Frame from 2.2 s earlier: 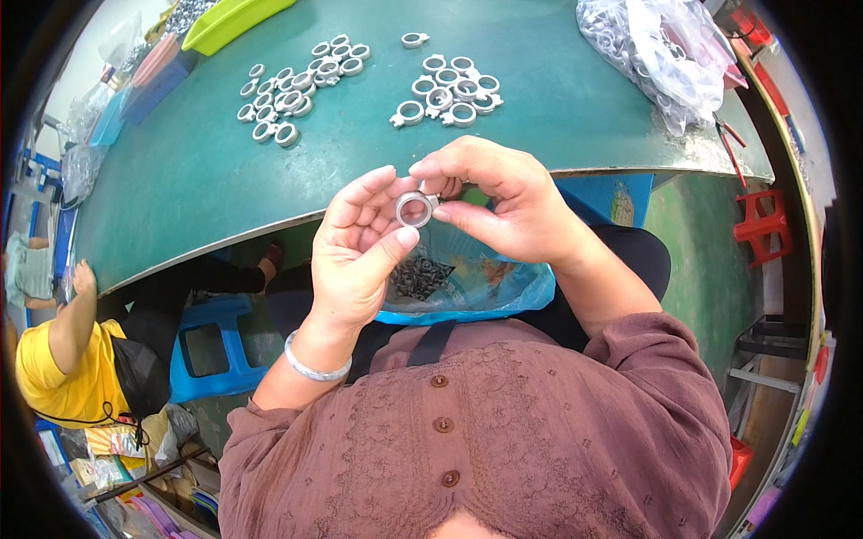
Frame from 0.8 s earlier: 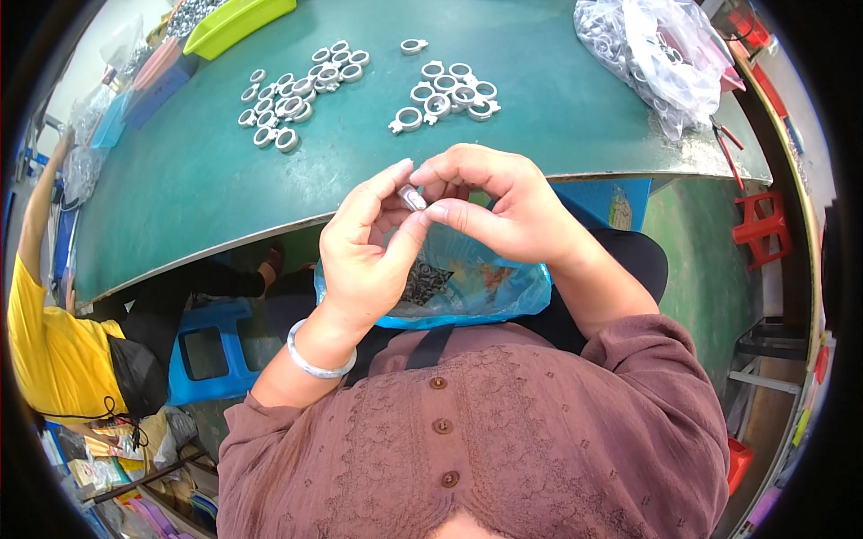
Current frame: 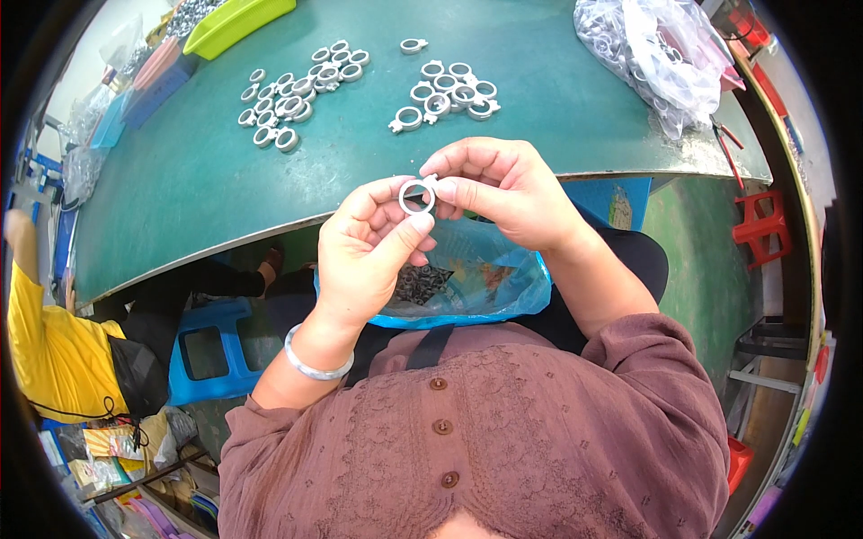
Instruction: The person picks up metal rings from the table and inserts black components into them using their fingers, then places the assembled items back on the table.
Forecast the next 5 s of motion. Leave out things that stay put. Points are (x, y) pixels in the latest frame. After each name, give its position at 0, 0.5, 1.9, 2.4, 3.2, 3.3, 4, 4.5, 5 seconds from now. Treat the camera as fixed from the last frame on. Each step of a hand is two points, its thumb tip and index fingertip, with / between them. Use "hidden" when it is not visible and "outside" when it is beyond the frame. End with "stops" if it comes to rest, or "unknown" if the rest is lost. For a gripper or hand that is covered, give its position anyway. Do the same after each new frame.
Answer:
silver metal ring with tab: (417, 197) (414, 192) (414, 191) (414, 187) (416, 189) (416, 189) (428, 197) (430, 194) (438, 200)
left hand: (423, 217)/(413, 183) (411, 206)/(419, 188) (386, 194)/(412, 189) (383, 193)/(418, 207) (387, 194)/(414, 194) (387, 196)/(414, 196) (408, 207)/(418, 200) (417, 213)/(422, 202) (411, 206)/(431, 202)
right hand: (443, 186)/(427, 178) (441, 180)/(429, 180) (441, 186)/(427, 188) (440, 178)/(433, 195) (439, 183)/(437, 192) (441, 182)/(438, 191) (445, 175)/(428, 184) (445, 195)/(429, 183) (451, 175)/(439, 182)

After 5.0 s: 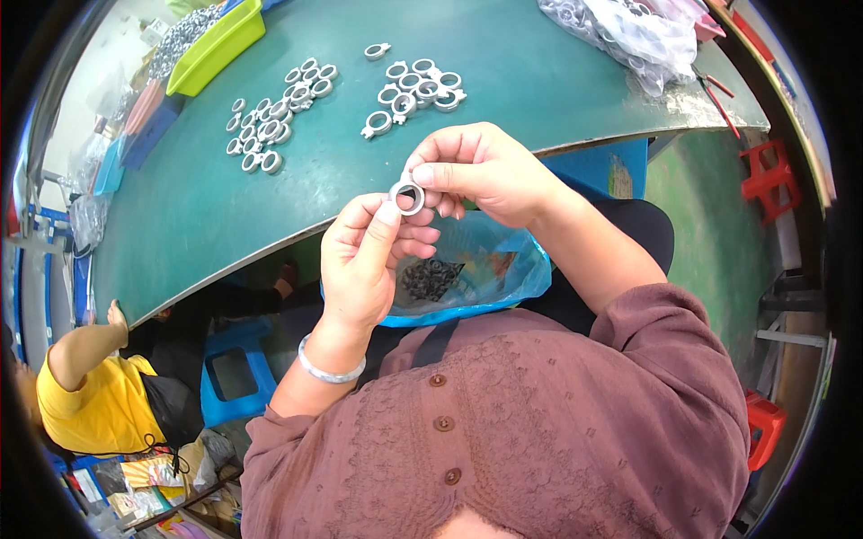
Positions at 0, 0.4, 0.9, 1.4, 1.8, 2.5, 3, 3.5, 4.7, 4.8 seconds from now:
silver metal ring with tab: (407, 198) (410, 199) (422, 176) (433, 185) (405, 188) (385, 181) (374, 175) (376, 179) stops
left hand: (387, 208)/(407, 200) (386, 207)/(413, 208) (390, 204)/(425, 198) (392, 191)/(427, 191) (372, 182)/(410, 186) (359, 177)/(390, 166) (352, 175)/(372, 162) (355, 175)/(377, 170) (350, 178)/(388, 167) (349, 177)/(389, 168)
right hand: (420, 171)/(412, 180) (418, 167)/(420, 183) (433, 150)/(427, 160) (440, 159)/(429, 165) (436, 157)/(416, 160) (438, 185)/(404, 176) (423, 175)/(405, 168) (418, 189)/(400, 181) (434, 175)/(415, 173) (434, 175)/(415, 172)

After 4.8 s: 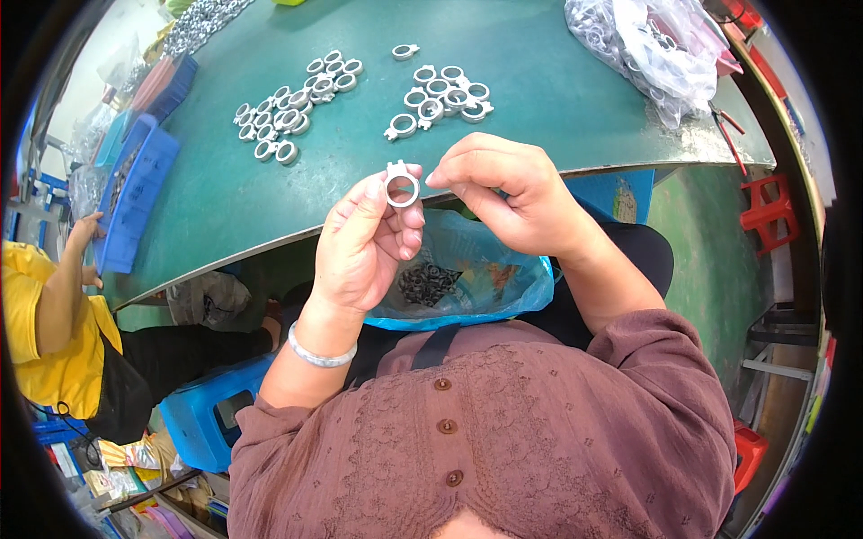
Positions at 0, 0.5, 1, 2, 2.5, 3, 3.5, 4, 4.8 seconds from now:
silver metal ring with tab: (403, 124) (403, 124) (403, 124) (399, 181) (402, 195) (408, 192) (405, 196) (412, 201) (412, 202)
left hand: (372, 177)/(412, 173) (365, 175)/(412, 173) (444, 263)/(441, 272) (407, 205)/(391, 166) (413, 215)/(393, 175) (419, 219)/(404, 179) (413, 217)/(384, 177) (418, 223)/(376, 166) (421, 226)/(377, 169)
right hand: (459, 185)/(441, 181) (460, 185)/(442, 178) (445, 148)/(431, 138) (423, 192)/(417, 186) (425, 196)/(412, 178) (431, 185)/(416, 174) (434, 192)/(417, 180) (437, 191)/(415, 161) (437, 197)/(410, 169)

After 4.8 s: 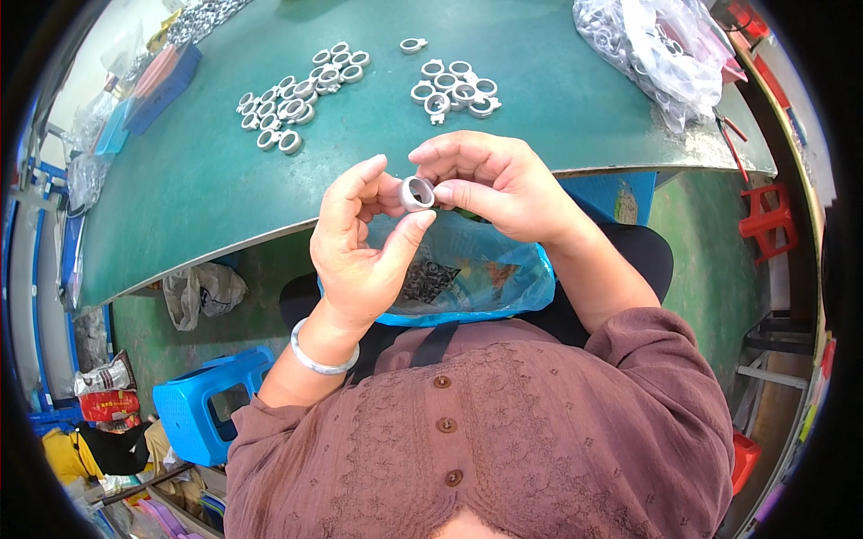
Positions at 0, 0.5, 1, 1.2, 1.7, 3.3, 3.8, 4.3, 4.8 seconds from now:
silver metal ring with tab: (417, 194) (414, 193) (411, 202) (413, 201) (433, 210) (404, 191) (397, 183) (398, 182) (470, 208)
left hand: (425, 219)/(383, 160) (420, 219)/(389, 164) (414, 222)/(402, 171) (414, 221)/(407, 171) (421, 219)/(415, 176) (408, 211)/(386, 172) (403, 208)/(379, 165) (402, 204)/(383, 162) (448, 226)/(432, 170)
right hand: (443, 190)/(417, 161) (444, 187)/(423, 154) (438, 195)/(422, 165) (439, 190)/(424, 168) (443, 185)/(420, 167) (445, 192)/(426, 187) (450, 187)/(437, 177) (445, 195)/(433, 169) (473, 227)/(457, 195)

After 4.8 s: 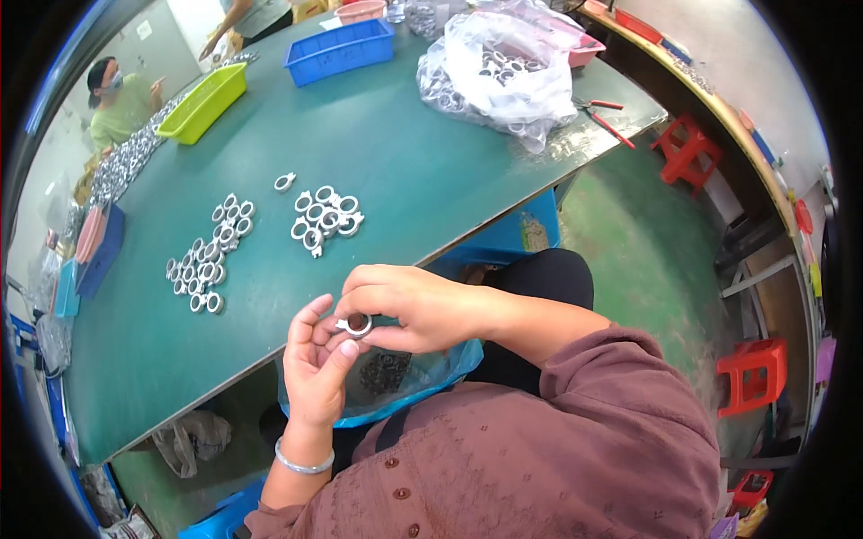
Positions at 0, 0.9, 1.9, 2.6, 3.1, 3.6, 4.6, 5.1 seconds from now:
silver metal ring with tab: (329, 220) (329, 220) (317, 335) (312, 330) stops
left hand: (351, 341)/(326, 296) (351, 357)/(351, 338) (308, 334)/(322, 326) (304, 336)/(309, 313) (307, 336)/(314, 316) (308, 338)/(318, 317) (294, 337)/(307, 321) (296, 339)/(309, 322)
right hand: (369, 336)/(344, 318) (344, 233)/(336, 205) (329, 347)/(307, 327) (329, 337)/(304, 317) (328, 337)/(306, 323) (329, 339)/(309, 320) (330, 318)/(316, 309) (327, 313)/(315, 309)

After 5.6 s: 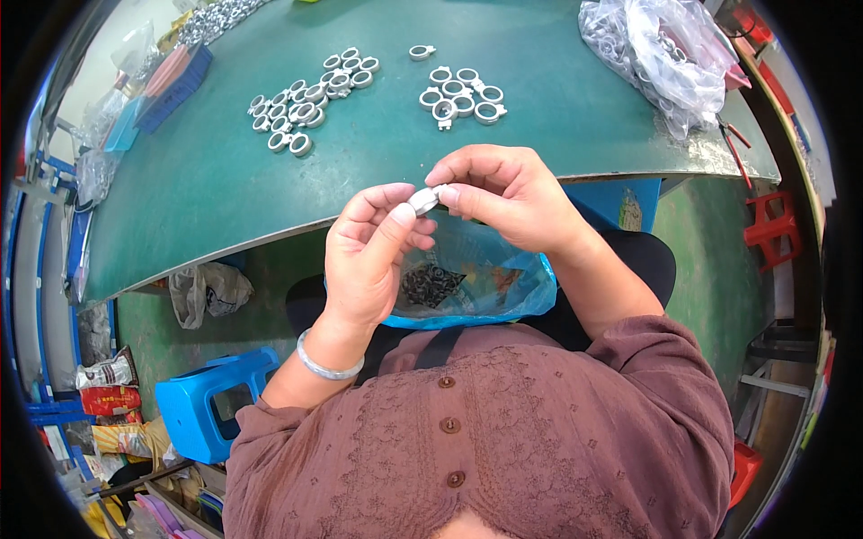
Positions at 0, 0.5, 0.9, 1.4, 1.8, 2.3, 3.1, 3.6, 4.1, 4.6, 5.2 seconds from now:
silver metal ring with tab: (422, 201) (421, 203) (434, 236) hidden hidden hidden hidden hidden hidden hidden hidden
silver metal ring with tab: (444, 110) (444, 110) (444, 110) (431, 127) (417, 186) (408, 202) (423, 200) (417, 202) (419, 203) (421, 204) (425, 237)
left hand: (402, 209)/(408, 187) (419, 230)/(391, 177) (428, 248)/(429, 208) (429, 231)/(424, 192) (427, 211)/(412, 161) (422, 217)/(409, 175) (428, 222)/(416, 174) (422, 224)/(399, 172) (424, 229)/(395, 169) (424, 226)/(411, 187) (419, 234)/(424, 216)
right hand: (448, 195)/(433, 182) (448, 197)/(429, 182) (466, 158)/(454, 139) (453, 133)/(444, 125) (432, 198)/(427, 196) (437, 200)/(423, 198) (445, 180)/(435, 190) (445, 198)/(430, 186) (446, 199)/(431, 165) (441, 211)/(427, 167) (448, 196)/(443, 167)

